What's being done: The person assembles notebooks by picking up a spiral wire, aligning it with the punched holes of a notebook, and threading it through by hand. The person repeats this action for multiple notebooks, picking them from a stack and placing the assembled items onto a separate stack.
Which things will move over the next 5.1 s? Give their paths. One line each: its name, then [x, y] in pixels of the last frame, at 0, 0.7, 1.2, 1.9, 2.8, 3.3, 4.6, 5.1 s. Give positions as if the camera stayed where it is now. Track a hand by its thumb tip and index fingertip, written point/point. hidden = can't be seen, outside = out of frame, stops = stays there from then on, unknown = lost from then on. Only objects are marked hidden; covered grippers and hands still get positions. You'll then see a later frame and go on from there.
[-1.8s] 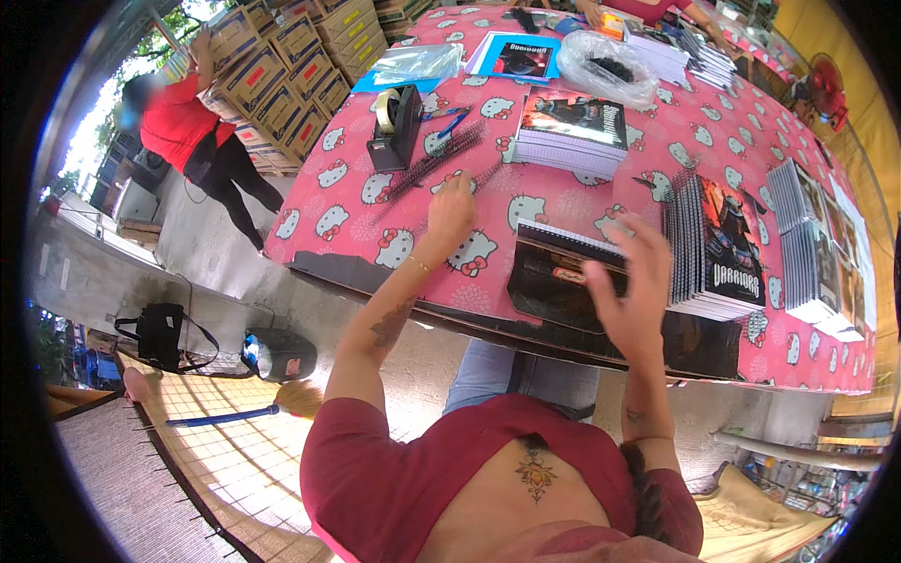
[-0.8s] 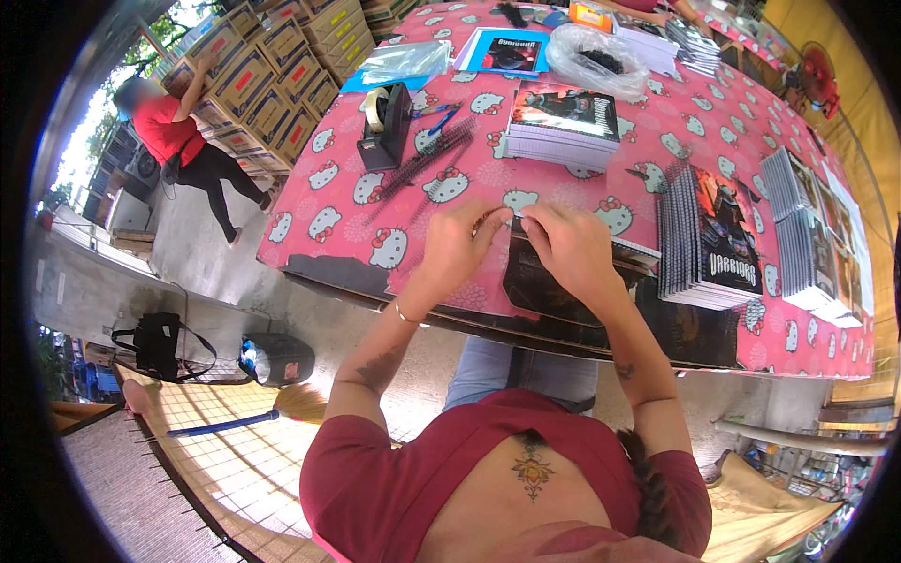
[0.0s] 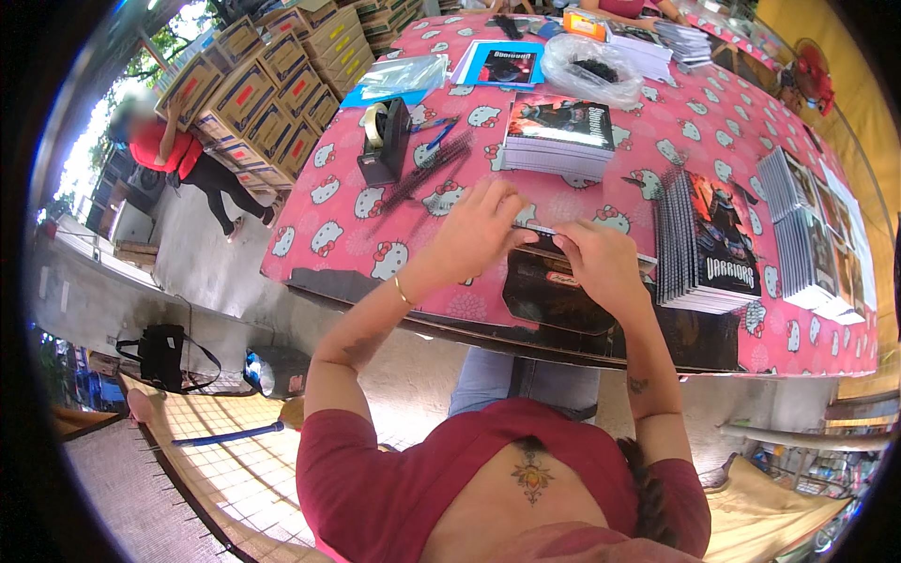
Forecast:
Warriors notebook: [577, 249] [578, 253] [580, 254] [560, 254] [546, 248] [553, 247] [799, 200] [734, 234]
black spiral wire: [465, 214] [481, 227] [494, 223] [491, 227] [547, 239] [554, 238] hidden hidden
left hand: [529, 238]/[526, 197] [551, 293]/[546, 238] [571, 305]/[567, 244] [588, 289]/[592, 224] [604, 316]/[616, 252] [599, 271]/[594, 259] [813, 178]/[818, 135] [704, 153]/[704, 131]
right hand: [559, 241]/[559, 232] [585, 259]/[578, 239] [593, 266]/[603, 225] [593, 264]/[596, 250] [598, 272]/[592, 260] [622, 274]/[620, 264] [786, 260]/[808, 213] [695, 271]/[727, 240]

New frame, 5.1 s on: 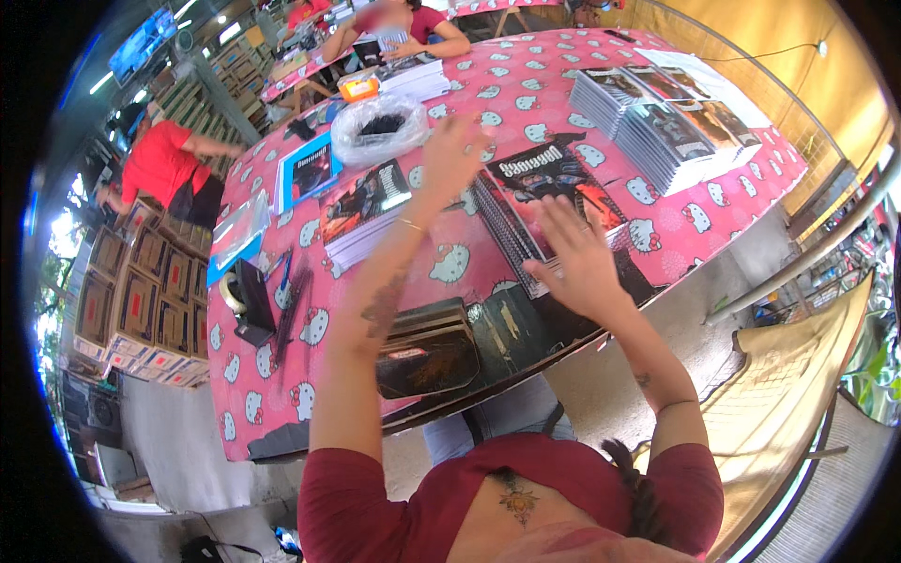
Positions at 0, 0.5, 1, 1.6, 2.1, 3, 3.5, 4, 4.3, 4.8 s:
Warriors notebook: [365, 201] [363, 200] [412, 302] [404, 339] [414, 316] [423, 317] [422, 316] [421, 310] [423, 313] [413, 307]
black spiral wire: hidden hidden hidden hidden [325, 281] [318, 358] [325, 350] [342, 322] stops
left hand: [488, 139]/[478, 119] [357, 226]/[355, 212] [383, 296]/[381, 278] [346, 342]/[342, 322] [330, 296]/[323, 282] [361, 342]/[351, 325] [366, 337]/[359, 319] [418, 350]/[369, 317] [420, 343]/[369, 308] [424, 335]/[382, 292]
right hand: [538, 251]/[550, 203] [520, 265]/[520, 226] [457, 321]/[457, 303] [453, 327]/[458, 289] [398, 334]/[386, 308] [376, 331]/[372, 322] [399, 323]/[385, 311] [398, 317]/[389, 307] [417, 317]/[402, 302] [431, 313]/[416, 301]

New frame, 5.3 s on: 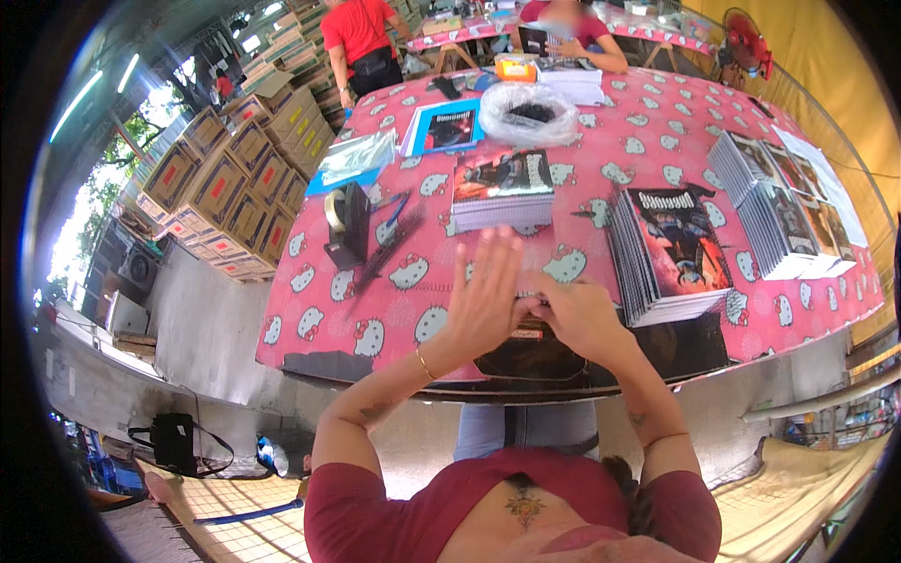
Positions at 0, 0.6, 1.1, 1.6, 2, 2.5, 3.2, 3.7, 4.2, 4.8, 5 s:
Warriors notebook: [528, 298] [521, 307] [502, 308] [500, 311] [504, 306] [503, 311] [676, 242] stops
Warriors notebook: [503, 175] [503, 175] [503, 175] [503, 175] [503, 175] [503, 175] [503, 175] [499, 178] [548, 282] [525, 321] [512, 315]
black spiral wire: [467, 287] [491, 293] [499, 298] [501, 299] [503, 297] [499, 301] hidden hidden hidden hidden hidden
left hand: [539, 327]/[521, 271] [541, 330]/[525, 273] [553, 348]/[541, 289] [553, 324]/[547, 277] [553, 307]/[550, 296] [535, 312]/[538, 297] [634, 265]/[663, 261] [478, 203]/[487, 192] [509, 269]/[529, 246] [497, 312]/[505, 280] [445, 305]/[449, 281]
right hand: [543, 316]/[535, 276] [547, 318]/[547, 304] [540, 315]/[533, 305] [549, 319]/[548, 302] [576, 304]/[572, 297] [563, 301]/[572, 295] [703, 294]/[722, 262] [690, 310]/[707, 274] [565, 319]/[573, 297] [558, 329]/[571, 293] [553, 321]/[568, 289]

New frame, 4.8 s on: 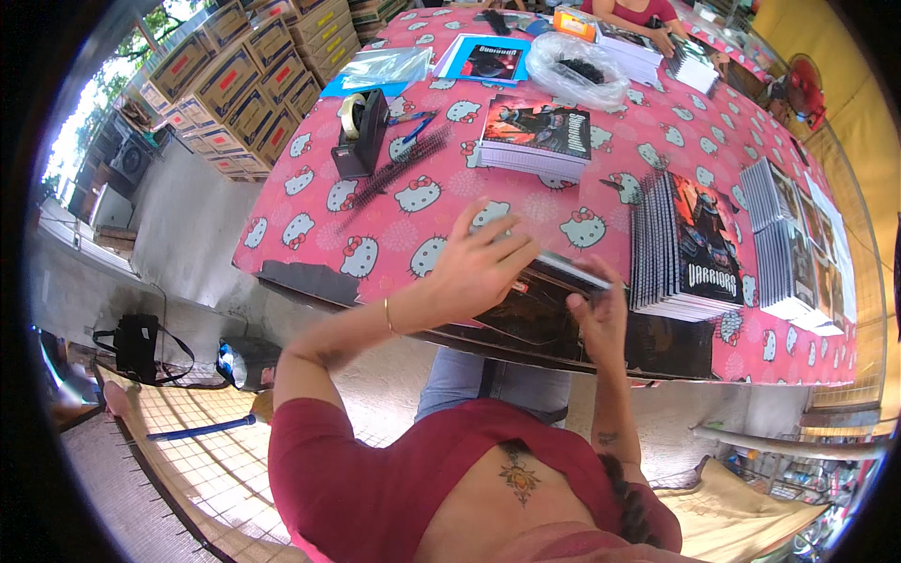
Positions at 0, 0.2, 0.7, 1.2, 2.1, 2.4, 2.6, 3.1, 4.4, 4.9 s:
Warriors notebook: [546, 277] [531, 266] [556, 260] [562, 259] [557, 260] [562, 261] [560, 259] [558, 257] [561, 277] [542, 256]
black spiral wire: hidden hidden [413, 161] [436, 220] [416, 227] [425, 227] [429, 218] [459, 224] [501, 240] [538, 246]
left hand: [520, 260]/[539, 229] [460, 237]/[469, 213] [433, 176]/[437, 153] [468, 228]/[474, 207] [484, 235]/[485, 221] [487, 238]/[495, 218] [495, 237]/[498, 222] [514, 283]/[499, 222] [555, 290]/[557, 257] [567, 305]/[578, 239]
right hand: [572, 294]/[593, 261] [566, 284]/[588, 256] [581, 277]/[619, 243] [505, 235]/[503, 222] [505, 238]/[505, 230] [508, 247]/[508, 230] [530, 255]/[527, 228] [532, 243]/[527, 229] [591, 287]/[602, 262] [583, 272]/[588, 266]

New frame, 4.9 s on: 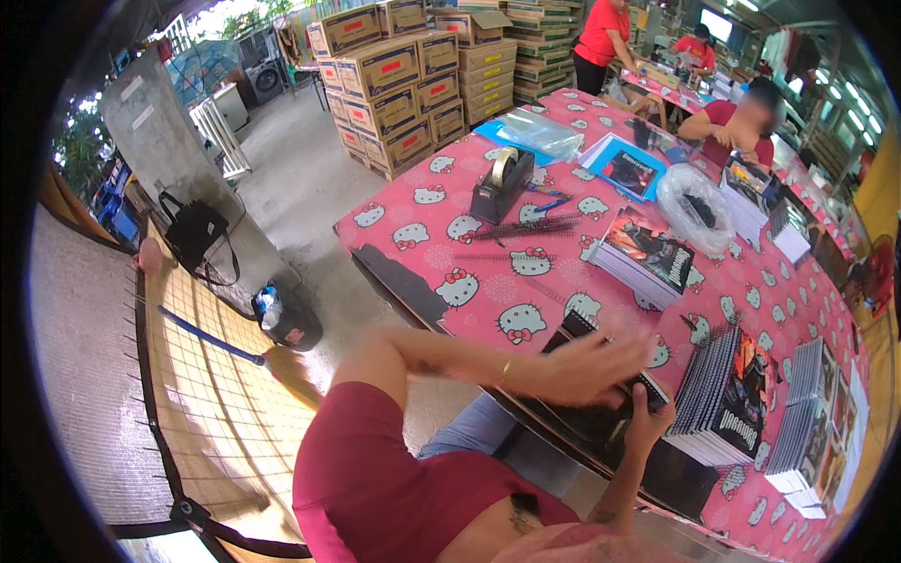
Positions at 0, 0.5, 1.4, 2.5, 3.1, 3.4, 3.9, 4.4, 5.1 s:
Warriors notebook: [612, 359] [611, 352] [602, 351] [777, 382] [745, 392] [754, 398] stops
Warriors notebook: [649, 249] [649, 249] [649, 249] [649, 249] [649, 249] [669, 261] [691, 341] [635, 353] [624, 354]
left hand: [617, 407]/[652, 355] [636, 398]/[669, 347] [636, 386]/[643, 374] [765, 385]/[806, 350] [767, 348]/[777, 331] [665, 274]/[673, 266] [696, 302]/[709, 291] [633, 347]/[646, 336] [566, 267]/[568, 256]
right hand: [639, 386]/[645, 382] [639, 387]/[640, 375] [647, 392]/[652, 381] [719, 423]/[757, 396] [734, 412]/[770, 398] [704, 407]/[730, 389] [673, 384]/[708, 365] [628, 387]/[650, 371] [631, 373]/[660, 357]

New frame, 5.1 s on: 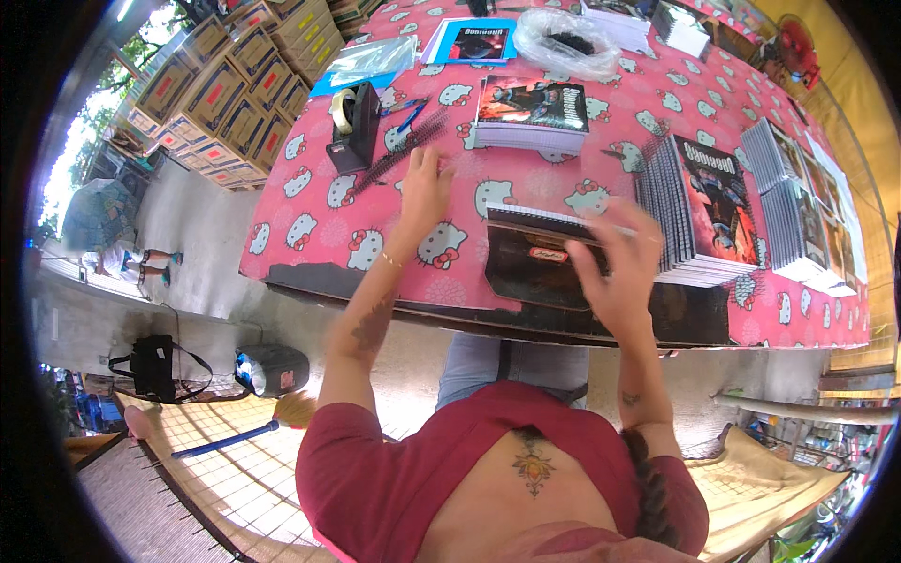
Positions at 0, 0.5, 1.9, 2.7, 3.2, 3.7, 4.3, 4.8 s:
Warriors notebook: [552, 227] [567, 230] [572, 228] [564, 225] [566, 238] [560, 229] [548, 220] [541, 226]
black spiral wire: [439, 166] [436, 212] [453, 208] [477, 201] [519, 215] [551, 219] [543, 212] [542, 214]
left hand: [453, 168]/[449, 156] [479, 212]/[479, 198] [524, 236]/[498, 176] [574, 264]/[573, 196] [580, 292]/[584, 231] [583, 301]/[592, 238] [599, 274]/[608, 205] [594, 272]/[596, 230]
right hand: [571, 242]/[593, 211] [510, 210]/[512, 203] [545, 215]/[541, 204] [583, 225]/[577, 199] [607, 253]/[630, 200] [600, 244]/[602, 236] [593, 248]/[588, 236] [612, 249]/[615, 226]

